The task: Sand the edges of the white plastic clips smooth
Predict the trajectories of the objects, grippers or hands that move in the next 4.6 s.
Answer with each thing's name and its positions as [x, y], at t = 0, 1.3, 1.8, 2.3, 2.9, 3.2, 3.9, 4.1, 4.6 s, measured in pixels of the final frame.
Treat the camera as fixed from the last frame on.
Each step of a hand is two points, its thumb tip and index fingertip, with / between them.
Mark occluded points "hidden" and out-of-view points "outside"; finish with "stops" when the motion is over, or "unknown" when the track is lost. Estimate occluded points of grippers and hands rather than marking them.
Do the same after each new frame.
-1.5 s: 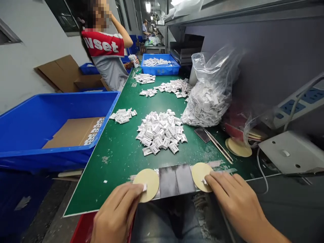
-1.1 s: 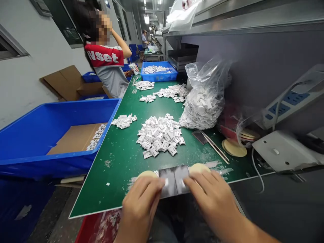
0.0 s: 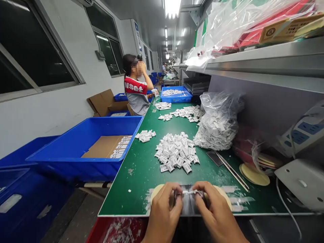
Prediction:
white plastic clip: [183, 193] [163, 191] [153, 191] [142, 191] [158, 189] [157, 189] [157, 188] [156, 188] [159, 193]
white plastic clip: [194, 192] hidden hidden hidden [223, 198] [222, 200] [218, 193] [219, 197] hidden
left hand: [174, 195]/[179, 196] [158, 200]/[161, 203] unknown

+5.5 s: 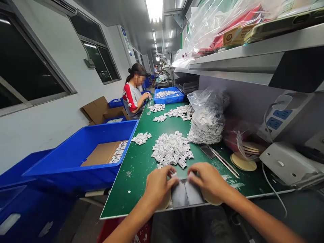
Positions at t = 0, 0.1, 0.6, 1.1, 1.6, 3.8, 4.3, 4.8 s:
white plastic clip: [174, 177] [173, 173] [165, 178] hidden hidden hidden hidden hidden
white plastic clip: hidden hidden hidden hidden hidden hidden [141, 206] [166, 195]
white plastic clip: hidden hidden hidden hidden hidden hidden [202, 192] [207, 183]
left hand: [178, 181]/[177, 177] [175, 180]/[177, 177] [170, 178]/[168, 174] [144, 140]/[142, 138] [144, 146]/[141, 142] unknown
right hand: [192, 175]/[190, 177] [194, 176]/[191, 180] [190, 173]/[187, 176] [198, 161]/[196, 152] [217, 169]/[217, 165] unknown

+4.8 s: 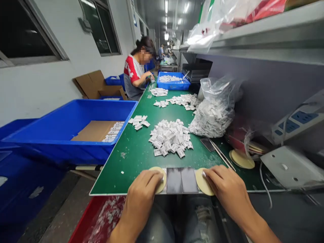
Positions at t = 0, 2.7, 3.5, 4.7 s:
white plastic clip: [161, 180] [178, 185] hidden [149, 163]
white plastic clip: [205, 174] [189, 184] hidden [210, 168]
left hand: [157, 184]/[163, 181] [175, 180]/[179, 181] [170, 180]/[174, 180] [150, 168]/[145, 162]
right hand: [208, 177]/[205, 177] [195, 176]/[188, 177] [200, 183]/[190, 177] [214, 173]/[210, 173]

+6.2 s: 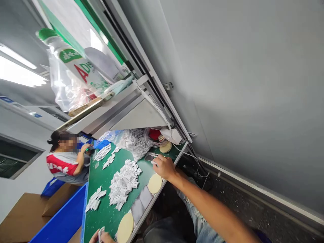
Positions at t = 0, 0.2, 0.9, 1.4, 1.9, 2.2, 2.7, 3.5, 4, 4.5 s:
white plastic clip: hidden hidden hidden [104, 233] [128, 224] outside [123, 231] [136, 206] [131, 235] [133, 202]
white plastic clip: [153, 162] [154, 162] [154, 162] [155, 163] [155, 187] [158, 192] [154, 182] [141, 199] [159, 187] [137, 198]

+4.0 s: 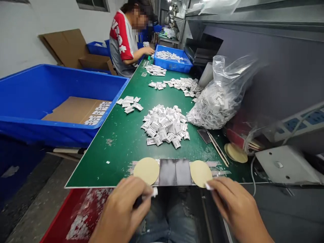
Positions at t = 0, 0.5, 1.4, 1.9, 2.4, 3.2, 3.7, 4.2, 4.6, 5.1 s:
white plastic clip: [153, 192] [177, 166] [149, 195] [148, 161] [174, 165] [144, 175] [143, 174] [142, 173] [140, 174] [145, 163]
white plastic clip: [209, 186] [180, 166] [198, 198] [199, 159] [176, 162] [197, 173] [211, 198] [212, 186] [213, 177] [209, 160]
left hand: [146, 188]/[149, 189] [172, 166]/[174, 165] [148, 185]/[154, 187] [144, 172]/[145, 171] [171, 169]/[168, 172] [143, 174]/[145, 168] unknown
right hand: [215, 187]/[209, 180] [188, 167]/[184, 165] [209, 184]/[202, 186] [212, 169]/[205, 170] [194, 168]/[189, 167] [214, 170]/[205, 167] [223, 202]/[214, 198] unknown

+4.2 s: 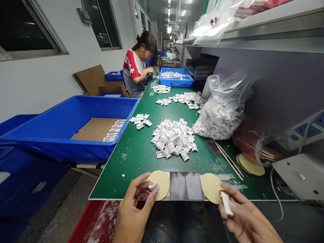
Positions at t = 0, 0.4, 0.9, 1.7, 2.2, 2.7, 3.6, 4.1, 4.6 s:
white plastic clip: [153, 186] [152, 187] [156, 176] [182, 179] [177, 180] [173, 146] hidden hidden hidden
white plastic clip: [229, 203] [228, 193] [221, 174] [196, 179] [182, 180] [184, 146] [194, 162] stops
white plastic clip: hidden hidden hidden hidden hidden hidden [174, 177] [159, 188] [142, 201]
left hand: [155, 189]/[150, 178] [155, 193]/[155, 183] [156, 174]/[152, 178] [186, 175]/[179, 175] [180, 186]/[176, 190] [176, 145]/[173, 144] [181, 170]/[174, 163] unknown

